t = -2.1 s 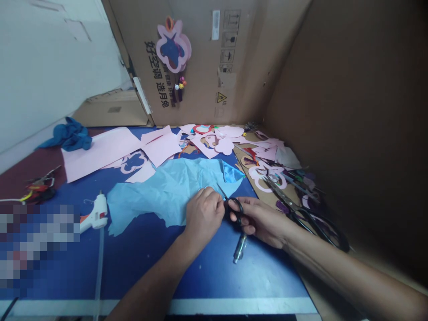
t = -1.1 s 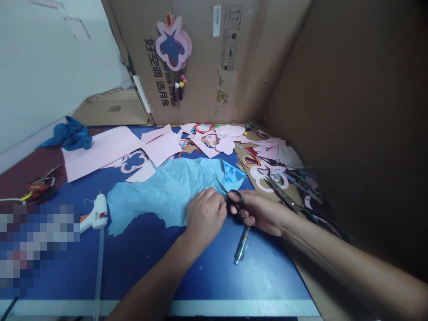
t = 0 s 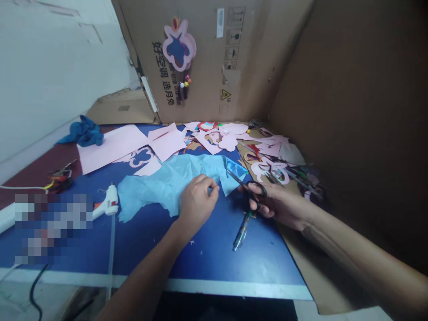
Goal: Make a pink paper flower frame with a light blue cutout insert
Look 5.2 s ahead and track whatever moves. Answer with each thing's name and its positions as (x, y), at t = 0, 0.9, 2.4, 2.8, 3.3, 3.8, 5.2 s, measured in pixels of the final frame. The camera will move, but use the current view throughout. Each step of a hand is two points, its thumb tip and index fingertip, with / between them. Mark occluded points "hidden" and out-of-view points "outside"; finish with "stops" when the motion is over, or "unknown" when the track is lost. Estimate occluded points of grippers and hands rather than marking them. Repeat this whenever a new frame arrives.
small black scissors: (249, 190) (260, 190) (210, 243) (200, 240) (198, 236) (196, 239) (195, 236)
large light blue fabric sheet: (177, 182) (189, 184) (184, 186) (183, 187) stops
left hand: (214, 187)/(216, 193) (190, 201)/(183, 188) (189, 213)/(191, 217) (191, 214)/(193, 219) (190, 216)/(193, 221) (189, 218)/(193, 224) (189, 217)/(191, 209)
right hand: (245, 186)/(244, 194) (255, 193)/(252, 190) (210, 239)/(206, 249) (197, 235)/(203, 249) (195, 232)/(205, 250) (191, 235)/(201, 252) (189, 232)/(196, 244)

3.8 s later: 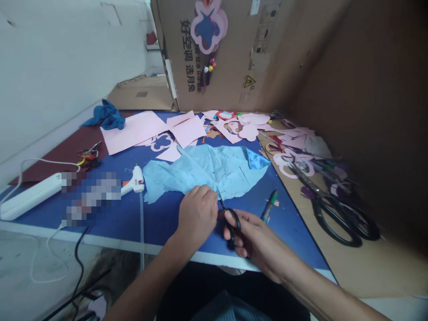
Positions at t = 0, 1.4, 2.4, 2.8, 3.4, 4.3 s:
small black scissors: (226, 215) (225, 212) (225, 209) (225, 209) (224, 204) (223, 199)
left hand: (212, 199)/(215, 205) (211, 199)/(213, 191) (210, 194)/(212, 197) stops
right hand: (224, 210)/(229, 227) (221, 207)/(223, 220) (222, 202)/(225, 218) (221, 204)/(225, 219) (222, 196)/(223, 210) (221, 192)/(221, 205)

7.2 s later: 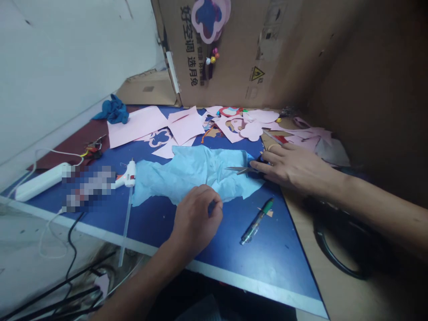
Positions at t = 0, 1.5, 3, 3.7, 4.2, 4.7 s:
small black scissors: (249, 169) (275, 176) (254, 175) stops
left hand: (213, 203)/(218, 207) (228, 202)/(233, 207) (234, 205)/(237, 210) stops
right hand: (263, 170)/(251, 168) (277, 163)/(269, 177) (252, 174)/(254, 183) (258, 178)/(256, 183) (254, 178)/(250, 182) (257, 178)/(252, 182)

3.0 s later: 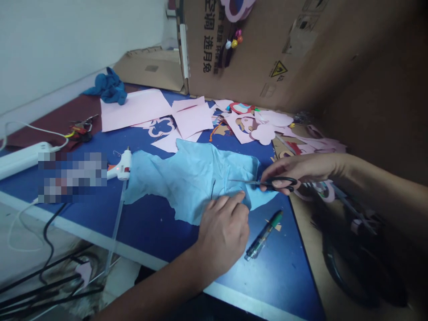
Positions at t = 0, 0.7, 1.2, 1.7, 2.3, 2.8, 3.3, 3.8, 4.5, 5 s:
small black scissors: (266, 184) (265, 182) (260, 183) (262, 182) (256, 182) (254, 181) (253, 183) (251, 182) (250, 182) (246, 184)
left hand: (242, 215)/(245, 221) (244, 217)/(246, 221) (245, 218)/(247, 223) (244, 219)/(248, 224) (245, 221)/(249, 225) (248, 223)/(250, 225) (248, 223)/(250, 226) (249, 224)/(251, 228) stops
right hand: (267, 184)/(263, 192) (273, 189)/(265, 191) (268, 188)/(258, 190) (271, 188)/(261, 189) (267, 190)/(255, 189) (264, 188)/(254, 188) (265, 193)/(252, 190) (261, 190)/(250, 188) (258, 189)/(248, 187) (254, 193)/(244, 189)

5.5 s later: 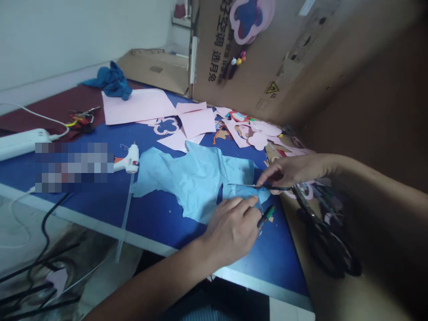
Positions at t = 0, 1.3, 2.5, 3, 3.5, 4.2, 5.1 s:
small black scissors: hidden (248, 188) (247, 159) (264, 121) (271, 136) (284, 159) (283, 167)
large light blue fabric sheet: (197, 178) (194, 176) (224, 162) (220, 152) (287, 140) stops
small light blue fabric piece with printed reverse: (242, 194) (240, 197) (201, 199) (169, 168) (196, 147) (237, 149) (264, 160)
left hand: (255, 219)/(257, 221) (255, 222)/(256, 223) (208, 187)/(197, 186) (169, 157)/(155, 151) (199, 134)/(189, 135) (245, 142)/(242, 144) (270, 183)/(271, 183)

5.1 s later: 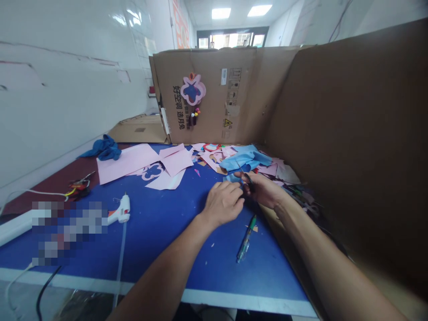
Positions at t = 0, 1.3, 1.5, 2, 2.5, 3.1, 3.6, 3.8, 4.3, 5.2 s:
small black scissors: (246, 181) (245, 178) (248, 175) (247, 177) (240, 175) (233, 179) (230, 181) stops
small light blue fabric piece with printed reverse: (231, 179) (222, 183) (224, 181) (215, 175) (208, 170) (204, 168) stops
left hand: (242, 198)/(244, 197) (223, 176)/(222, 172) (224, 177)/(226, 174) (214, 170)/(217, 164) (206, 166)/(209, 159) (206, 166)/(202, 154) (204, 164)/(199, 152) (204, 164)/(200, 153) (207, 165)/(203, 152) (206, 165)/(203, 154)
right hand: (241, 178)/(239, 175) (243, 179)/(233, 173) (245, 178)/(234, 171) (242, 175)/(241, 169) (231, 183)/(231, 172) (230, 186)/(226, 178) (228, 186)/(223, 181) stops

